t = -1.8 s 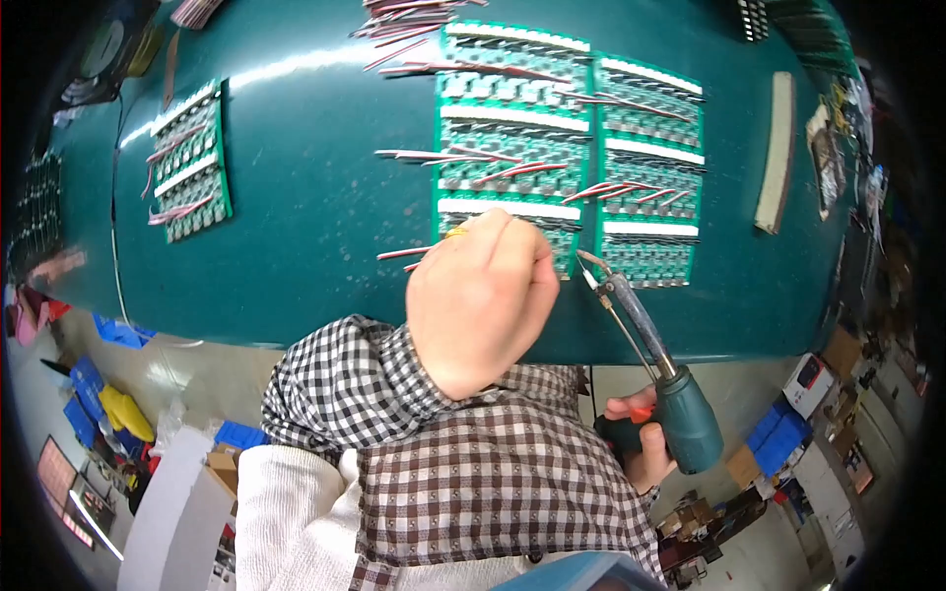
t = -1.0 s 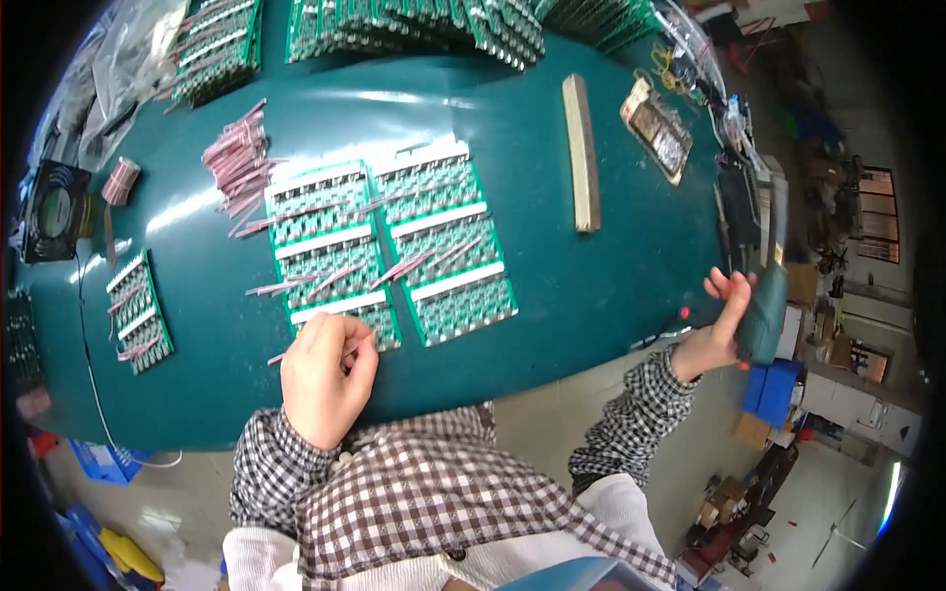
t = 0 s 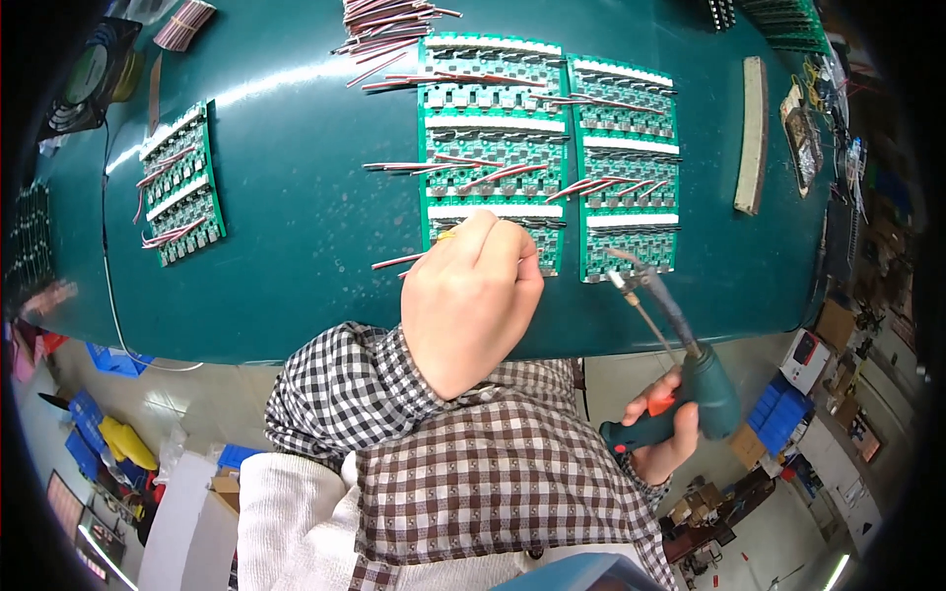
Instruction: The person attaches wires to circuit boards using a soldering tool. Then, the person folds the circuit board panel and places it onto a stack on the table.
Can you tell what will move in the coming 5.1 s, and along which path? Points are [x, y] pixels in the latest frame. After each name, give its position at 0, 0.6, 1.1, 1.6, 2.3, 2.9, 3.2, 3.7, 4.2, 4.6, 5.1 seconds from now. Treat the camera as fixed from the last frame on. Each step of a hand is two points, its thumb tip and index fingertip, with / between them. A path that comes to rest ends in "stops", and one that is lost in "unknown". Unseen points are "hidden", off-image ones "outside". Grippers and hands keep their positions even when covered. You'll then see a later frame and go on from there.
teal soldering gun: [701, 366] [657, 379] [656, 376] [654, 379] [657, 381] [652, 380] [652, 380] [650, 380] [652, 383] [671, 370] [753, 269]
short red, white and black wire: hidden hidden hidden hidden hidden [518, 263] [519, 264] [519, 264] [519, 265] [518, 263] [496, 255]
left hand: [515, 257]/[517, 254] [520, 260]/[519, 255] [522, 262]/[520, 254] [522, 262]/[520, 254] [520, 261]/[519, 256] [521, 257]/[517, 255] [520, 258]/[515, 256] [521, 257]/[516, 255] [520, 257]/[515, 256] [520, 257]/[515, 255] [502, 290]/[520, 275]
right hand: [694, 406]/[666, 375] [632, 417]/[625, 387] [628, 414]/[622, 384] [617, 424]/[619, 387] [633, 420]/[623, 386] [612, 425]/[620, 393] [618, 421]/[615, 397] [607, 422]/[624, 390] [619, 422]/[616, 397] [648, 413]/[636, 386] [755, 303]/[728, 267]

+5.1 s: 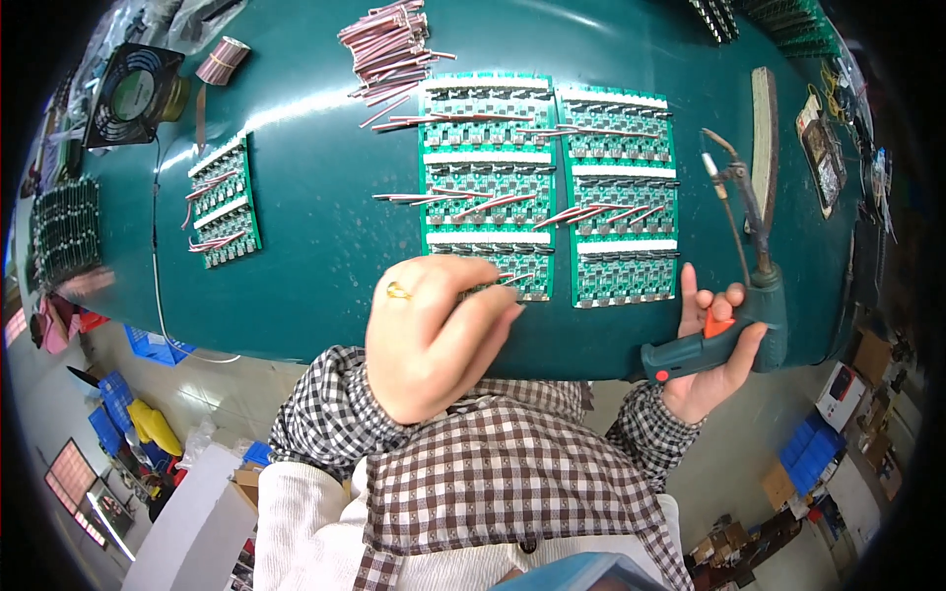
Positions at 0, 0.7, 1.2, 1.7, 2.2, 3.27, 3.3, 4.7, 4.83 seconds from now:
teal soldering gun: [763, 295] [750, 277] [740, 278] [754, 278] [753, 286] [726, 369] [726, 369] [670, 406] [670, 406]
short red, white and black wire: hidden hidden [396, 105] [411, 111] [523, 222] [553, 281] stops
left hand: [495, 309]/[505, 295] [382, 141]/[374, 123] [389, 123]/[373, 124] [396, 125]/[396, 114] [498, 236]/[504, 216] [529, 305]/[555, 284] [529, 301]/[554, 283] [552, 282]/[548, 278] [552, 282]/[548, 278]
right hand: [764, 331]/[736, 294] [746, 302]/[721, 276] [739, 298]/[716, 273] [752, 303]/[726, 275] [752, 316]/[727, 284] [714, 411]/[697, 360] [714, 412]/[696, 361] [633, 443]/[647, 403] [626, 440]/[647, 411]

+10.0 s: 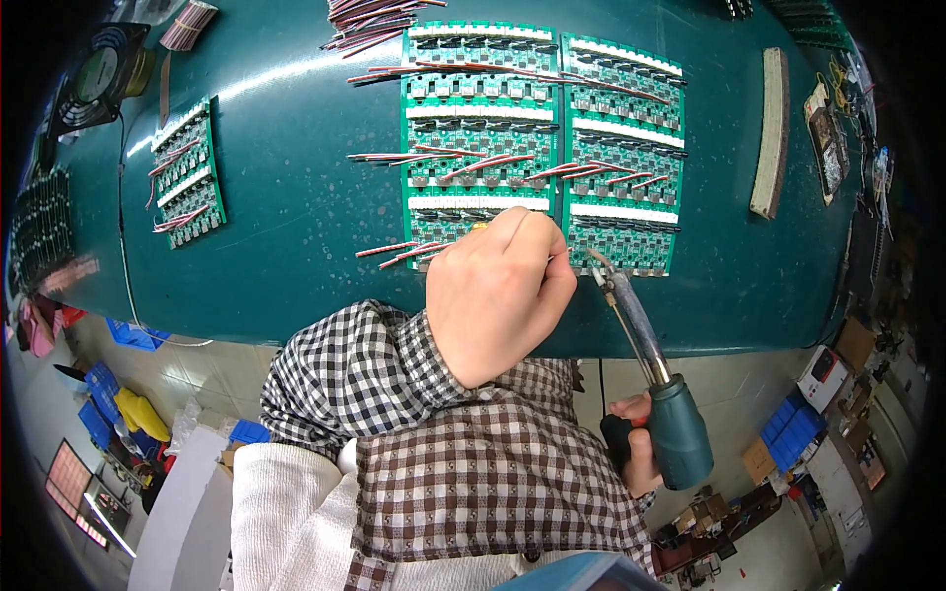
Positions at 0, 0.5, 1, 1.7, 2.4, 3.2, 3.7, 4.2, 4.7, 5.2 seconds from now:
teal soldering gun: [670, 394] [664, 393] [662, 392] [663, 393] [760, 244] [743, 227] [744, 227] [752, 234] [752, 217] [767, 287]
short red, white and black wire: [551, 259] [550, 260] [552, 259] [548, 261] [516, 250] [516, 250] [516, 250] [516, 250] hidden hidden
short red, white and black wire: hidden hidden hidden hidden hidden hidden [383, 22] [351, 62] [344, 54] [451, 168]
left hand: [548, 255]/[547, 253] [550, 255]/[545, 253] [550, 254]/[546, 254] [547, 255]/[545, 253] [521, 278]/[529, 230] [374, 98]/[367, 72] [376, 35]/[358, 34] [346, 80]/[330, 73] [341, 62]/[325, 67] [433, 168]/[428, 158]
right hand: [624, 432]/[644, 396] [617, 433]/[632, 403] [612, 432]/[630, 403] [616, 431]/[630, 405] [762, 288]/[730, 238] [746, 254]/[717, 225] [746, 251]/[716, 221] [753, 257]/[722, 224] [750, 243]/[721, 214] [755, 325]/[736, 273]

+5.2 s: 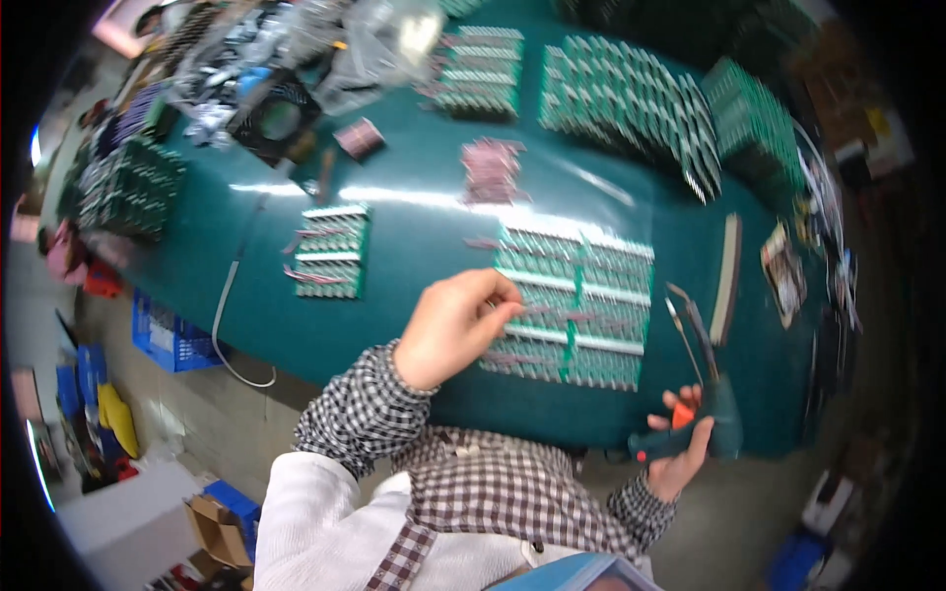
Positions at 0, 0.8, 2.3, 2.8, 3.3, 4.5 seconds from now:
teal soldering gun: [718, 393] [688, 456] [641, 474] stops
short red, white and black wire: [520, 307] [572, 369] [580, 377] [580, 378] [581, 377] hidden
left hand: [511, 305]/[509, 299] [566, 365]/[567, 362] stops
right hand: [709, 420]/[696, 389] [672, 484]/[668, 452] [601, 496]/[613, 485] stops

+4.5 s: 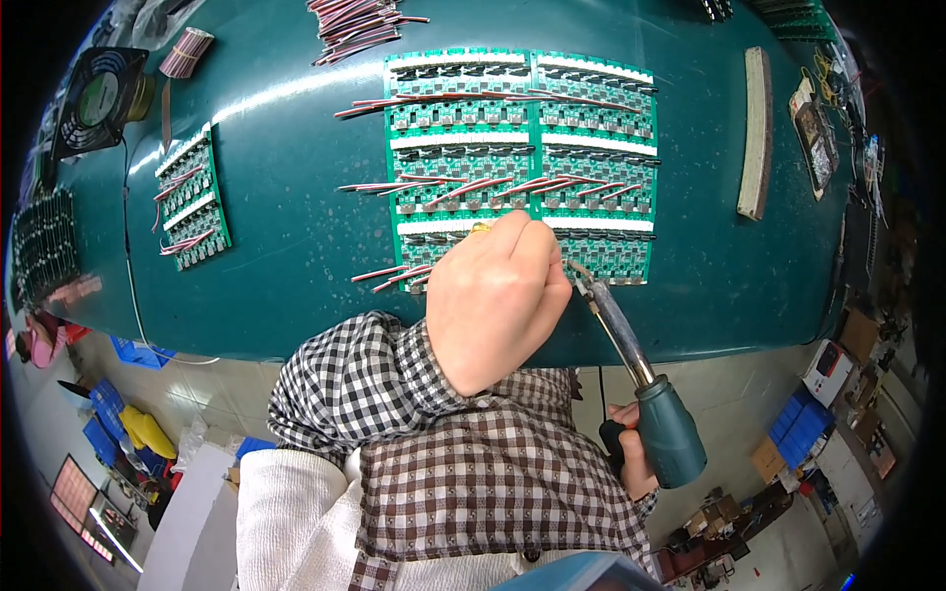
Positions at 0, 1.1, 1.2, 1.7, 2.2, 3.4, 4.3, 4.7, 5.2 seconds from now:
teal soldering gun: [656, 394] [659, 396] [659, 396] [657, 396] [656, 397] [738, 272] stops
short red, white and black wire: hidden [566, 265] [566, 265] [565, 263] hidden [515, 261] stops
short red, white and black wire: hidden hidden hidden hidden hidden [369, 52] [367, 73] [364, 65] [361, 67]
right hand: [606, 431]/[627, 406] [612, 435]/[630, 405] [614, 435]/[628, 405] [608, 433]/[629, 405] [606, 436]/[626, 406] [739, 303]/[707, 269] [739, 300]/[706, 265] stops

